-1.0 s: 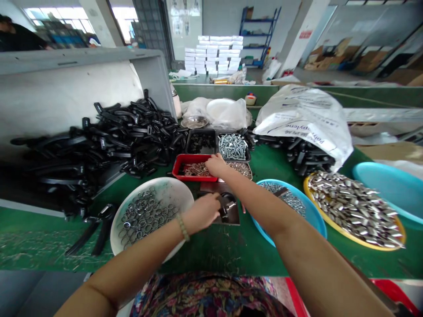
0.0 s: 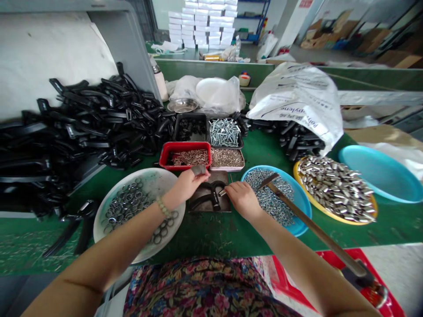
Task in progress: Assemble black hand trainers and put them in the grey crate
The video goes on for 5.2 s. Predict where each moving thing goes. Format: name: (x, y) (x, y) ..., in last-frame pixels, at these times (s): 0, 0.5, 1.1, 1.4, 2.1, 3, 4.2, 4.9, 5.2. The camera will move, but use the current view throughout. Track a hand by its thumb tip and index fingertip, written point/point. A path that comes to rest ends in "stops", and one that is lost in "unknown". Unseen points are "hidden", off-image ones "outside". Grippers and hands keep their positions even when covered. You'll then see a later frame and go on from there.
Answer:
wooden-handled hammer: (304, 217) (282, 195) (240, 194) (230, 192) (296, 219) stops
left hand: (206, 174)/(207, 175) (212, 189)/(213, 187) (208, 201)/(212, 189) (208, 201)/(211, 186) (208, 189)/(202, 189) (224, 151)/(220, 153) (209, 192)/(209, 190) stops
right hand: (227, 191)/(225, 191) (276, 194)/(279, 187) (244, 200)/(239, 188) (237, 199)/(232, 187) (228, 158)/(229, 158) (219, 179)/(217, 179) (218, 181)/(217, 182) (218, 184)/(215, 187) (226, 182)/(222, 177)

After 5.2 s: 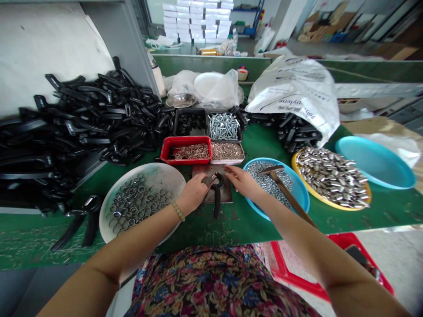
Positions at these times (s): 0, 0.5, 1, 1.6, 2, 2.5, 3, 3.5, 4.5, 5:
right hand: (228, 173)/(224, 169) (236, 187)/(233, 186) (241, 176)/(239, 175) (242, 196)/(238, 189) (248, 196)/(245, 193) (251, 195)/(247, 194) (255, 194)/(251, 191) (253, 185)/(247, 179) (237, 173)/(236, 168) (229, 180)/(225, 174)

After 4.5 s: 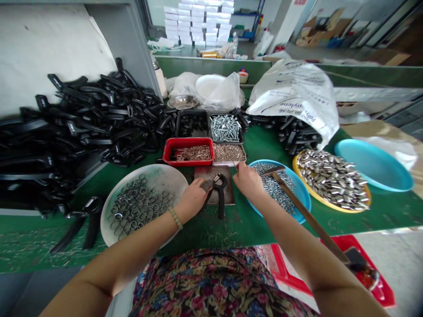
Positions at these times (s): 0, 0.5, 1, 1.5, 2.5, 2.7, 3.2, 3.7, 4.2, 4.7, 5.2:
wooden-handled hammer: (301, 208) (301, 208) (301, 208) (301, 208) (301, 208) (301, 208) (301, 208) (304, 208) (261, 197) (236, 184) (248, 196)
small reddish pick tool: (236, 173) (230, 180) (240, 176) (234, 178) (220, 176) (221, 173) (239, 175) (240, 181) stops
left hand: (211, 188)/(212, 187) (212, 188)/(212, 186) (212, 188)/(212, 186) (212, 188)/(212, 184) (210, 188)/(213, 185) (210, 188)/(212, 186) (215, 183)/(212, 180) (214, 187)/(214, 188) (215, 196)/(216, 188) (212, 195)/(215, 187) (211, 164)/(209, 157)
right hand: (240, 175)/(238, 170) (232, 182)/(228, 176) (235, 188)/(231, 175) (231, 178)/(230, 181) (219, 173)/(221, 177) (220, 162)/(223, 170) (240, 182)/(239, 170) (274, 187)/(276, 180) (258, 189)/(254, 177) (239, 184)/(235, 171) (240, 194)/(236, 180)

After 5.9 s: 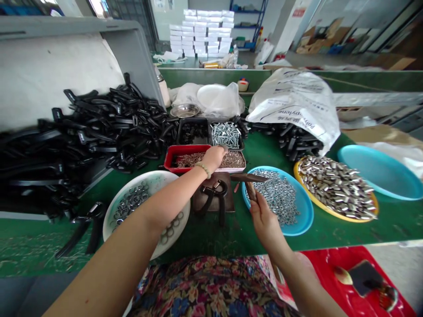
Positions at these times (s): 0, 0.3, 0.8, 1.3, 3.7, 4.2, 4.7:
black hand trainer: (215, 196) (219, 196) (220, 196) (217, 197) (203, 196) (87, 221) hidden
wooden-handled hammer: (259, 209) (260, 211) (259, 215) (254, 217) (291, 220) stops
left hand: (226, 154)/(224, 156) (219, 189)/(219, 187) (219, 193)/(217, 192) (208, 211)/(210, 197) (205, 212)/(208, 207) (71, 229)/(68, 236) unknown
right hand: (252, 202)/(250, 191) (254, 205)/(251, 194) (252, 210)/(249, 199) (242, 210)/(240, 191) (207, 204)/(204, 199) (230, 145)/(230, 146) unknown

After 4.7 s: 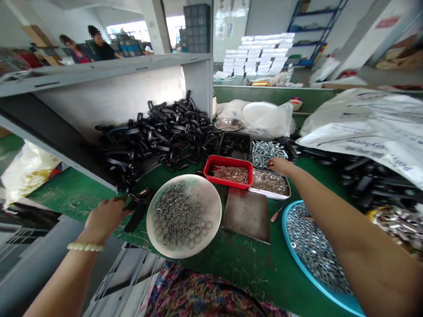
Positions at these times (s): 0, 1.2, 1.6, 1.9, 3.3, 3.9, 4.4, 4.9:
bolt with black knob: hidden (255, 192) (249, 214) (240, 225) (237, 229) (252, 242) (282, 255) (285, 255)
steel coil spring: hidden hidden hidden hidden hidden (208, 203) (262, 231) (274, 236)

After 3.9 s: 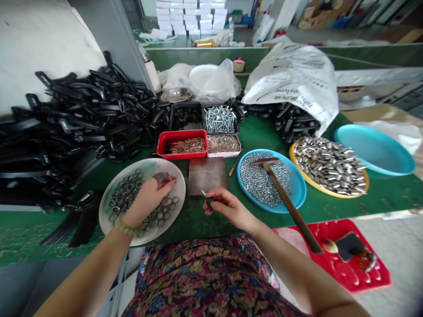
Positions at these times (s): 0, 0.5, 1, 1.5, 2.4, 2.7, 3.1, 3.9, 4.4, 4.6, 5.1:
bolt with black knob: (208, 199) (232, 199) (235, 198) (273, 192) (268, 191) (256, 190) (235, 191) (231, 189) (233, 189) (226, 191) (228, 186)
steel coil spring: (164, 181) (216, 187) (226, 186) hidden hidden hidden hidden hidden hidden hidden hidden
small silver nut: hidden hidden hidden hidden hidden (249, 168) (231, 178) (219, 182) (220, 181) (217, 186) (223, 180)
left hand: (175, 183)/(175, 182) (212, 183)/(214, 184) (231, 189)/(228, 183) (250, 171)/(251, 177) (251, 173)/(249, 177) (252, 172)/(253, 169) (233, 180)/(229, 177) (217, 186)/(222, 182) (213, 184)/(221, 186) (210, 180)/(222, 177) (151, 151)/(152, 142)
right hand: (213, 202)/(208, 196) (240, 200)/(232, 195) (240, 206)/(233, 200) (274, 196)/(274, 187) (273, 192)/(271, 186) (260, 195)/(257, 188) (241, 198)/(235, 191) (233, 195)/(231, 187) (236, 195)/(232, 187) (231, 195)/(229, 189) (233, 190)/(231, 186)

